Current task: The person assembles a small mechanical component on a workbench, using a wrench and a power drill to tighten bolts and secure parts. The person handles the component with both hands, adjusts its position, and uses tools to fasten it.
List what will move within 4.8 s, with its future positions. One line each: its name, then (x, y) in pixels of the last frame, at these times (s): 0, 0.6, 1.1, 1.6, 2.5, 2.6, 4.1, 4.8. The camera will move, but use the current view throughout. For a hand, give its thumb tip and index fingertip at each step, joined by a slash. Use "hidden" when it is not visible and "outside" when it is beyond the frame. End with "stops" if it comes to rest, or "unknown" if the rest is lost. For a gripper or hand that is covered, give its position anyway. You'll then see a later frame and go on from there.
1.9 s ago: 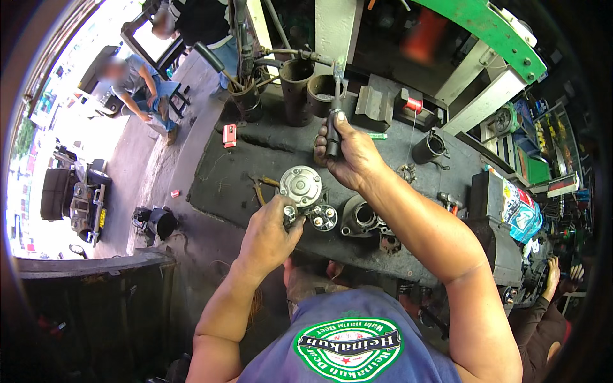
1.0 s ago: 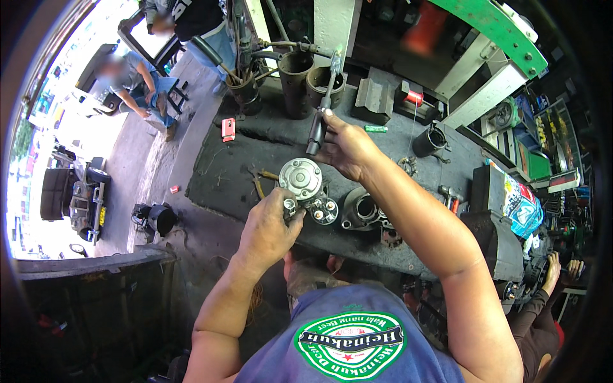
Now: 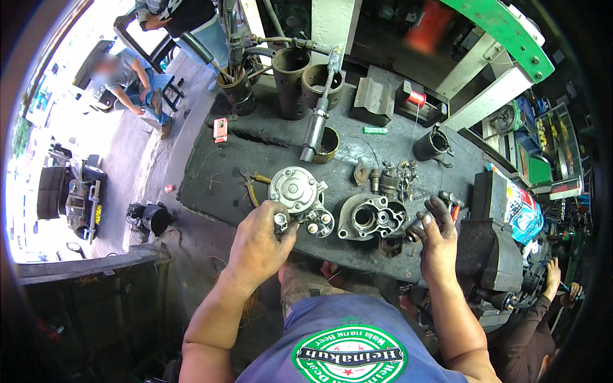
left hand: (294, 225)/(282, 211) (290, 224)/(277, 210) (290, 220)/(277, 210) (290, 221)/(279, 208) (290, 225)/(278, 211) (290, 225)/(279, 212) (290, 224)/(279, 208) (278, 226)/(265, 177)
right hand: (426, 216)/(431, 199) (421, 223)/(426, 206) (424, 229)/(429, 211) (424, 229)/(430, 211) (424, 232)/(429, 214) (424, 233)/(430, 215) (427, 230)/(432, 213) (398, 242)/(409, 218)

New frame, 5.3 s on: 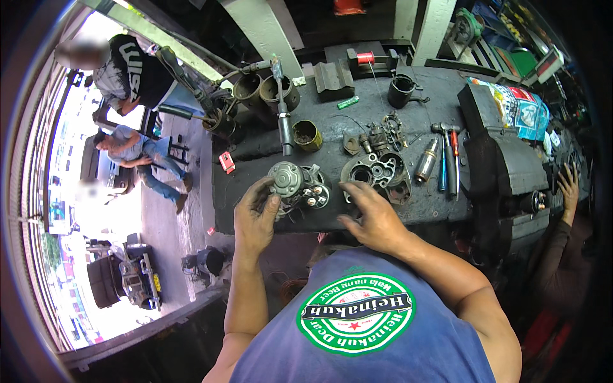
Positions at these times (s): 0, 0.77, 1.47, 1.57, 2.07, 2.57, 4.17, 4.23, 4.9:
yellow-handled pliers: hidden hidden (359, 242) (361, 211) (329, 163) (327, 165) (323, 166) stops
left hand: (281, 196)/(269, 178) (288, 196)/(288, 160) (299, 192)/(293, 157) (295, 191)/(288, 154) (291, 198)/(282, 157) (293, 195)/(279, 156) (298, 199)/(283, 158) stops
right hand: (343, 219)/(342, 183) (291, 220)/(294, 209) (371, 244)/(384, 229) (386, 223)/(399, 210) (356, 152)/(347, 146) (348, 155)/(333, 141) (335, 151)/(314, 146) (340, 151)/(315, 144) (342, 158)/(361, 157)

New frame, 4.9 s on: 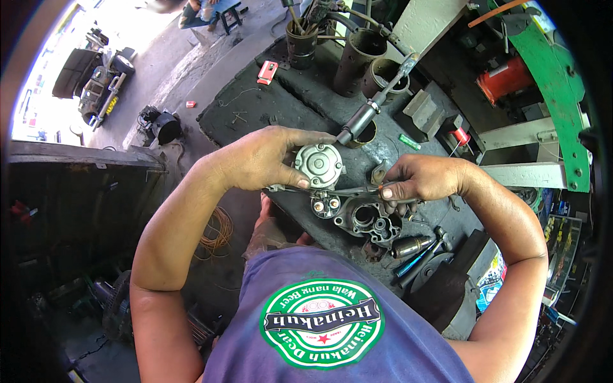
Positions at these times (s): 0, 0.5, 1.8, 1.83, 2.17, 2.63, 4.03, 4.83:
yellow-handled pliers: (366, 191) (361, 190) (360, 198) (360, 198) (356, 192) (359, 194) (361, 185) (355, 177)
right hand: (378, 196)/(386, 206) (368, 194)/(379, 198) (370, 198)/(385, 212) (370, 198)/(385, 212) (368, 196)/(380, 197) (376, 207)/(388, 196) (386, 194)/(387, 184) (377, 187)/(379, 177)

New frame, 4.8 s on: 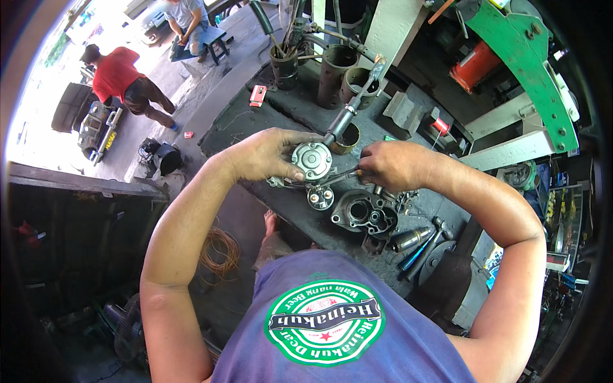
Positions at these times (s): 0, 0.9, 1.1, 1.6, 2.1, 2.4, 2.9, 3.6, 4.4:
starter motor with solenoid: (312, 170) (311, 172) (314, 174) (318, 178) (302, 177) (306, 235) (319, 359) outside outside
yellow-handled pliers: (345, 175) (424, 204) (422, 211) hidden hidden hidden hidden hidden hidden
left hand: (305, 185)/(321, 139) (301, 174)/(322, 140) (302, 173)/(322, 141) (299, 171)/(321, 147) (281, 173)/(305, 156) (275, 202)/(306, 188) (286, 241)/(301, 236) (345, 299)/(350, 296) outside
right hand: (365, 181)/(366, 173) (421, 216)/(427, 218) (420, 216)/(431, 209) (308, 197)/(342, 190) (299, 196)/(325, 190) (299, 255)/(329, 255) (313, 363)/(319, 364) outside outside

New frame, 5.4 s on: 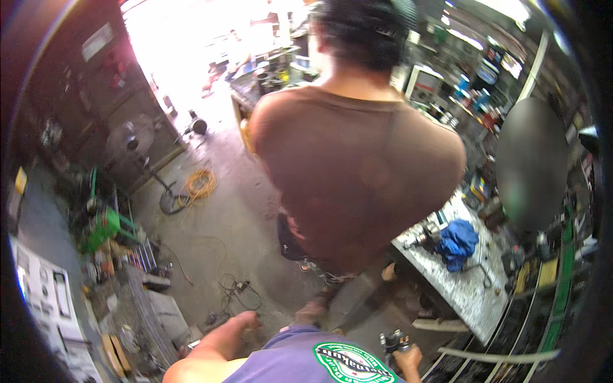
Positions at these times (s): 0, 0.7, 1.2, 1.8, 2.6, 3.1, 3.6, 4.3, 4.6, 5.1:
starter motor with solenoid: (395, 347) hidden hidden hidden (186, 286) (197, 345) outside (498, 347) (523, 291) (497, 278)
dark hollow metal cylinder: (264, 84) (264, 84) (264, 84) (267, 86) (246, 164) (281, 293) (351, 307) (471, 285) (474, 280) (460, 287)
left hand: (261, 327)/(258, 318) (190, 225)/(187, 216) (244, 136)/(244, 121) (269, 95)/(265, 87) (235, 170)/(241, 161) (259, 283)/(276, 277) (337, 313)/(347, 299) (467, 299)/(471, 284) (475, 292)/(487, 270) (489, 299)/(491, 268)
right hand: (395, 352)/(407, 350) (338, 275)/(354, 274) (330, 232)/(346, 237) (287, 227)/(298, 244) (181, 280)/(176, 289) (193, 336)/(191, 347) outside (491, 356)/(499, 353) (516, 301)/(522, 298) (493, 290)/(502, 279)

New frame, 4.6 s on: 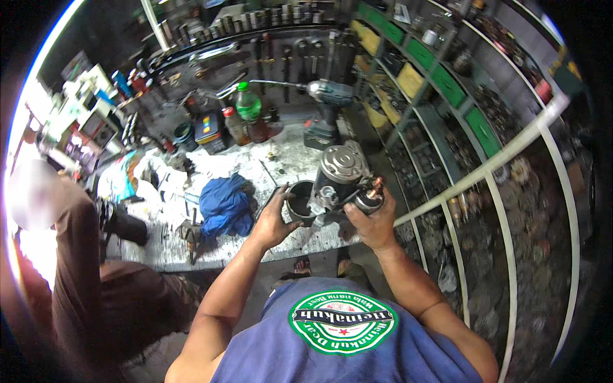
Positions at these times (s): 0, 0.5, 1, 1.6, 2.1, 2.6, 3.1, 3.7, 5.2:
starter motor with solenoid: (345, 184) (305, 193) (302, 195) (300, 188) (300, 188) (297, 190) (295, 190) (300, 176) (308, 173)
dark hollow metal cylinder: (302, 202) (297, 220) stops
left hand: (301, 225)/(289, 193) (318, 222)/(277, 198) (309, 227)/(293, 214) (316, 203)/(287, 175) (321, 205)/(282, 180) (318, 204)/(285, 183) (318, 206)/(285, 183) (317, 188)/(317, 165) (317, 187)/(315, 169)
right hand: (346, 206)/(356, 190) (315, 207)/(316, 184) (322, 201)/(310, 178) (334, 199)/(329, 178) (323, 192)/(319, 179) (323, 192)/(316, 177) (322, 195)/(316, 186) (317, 204)/(315, 194) (349, 184)/(349, 179)

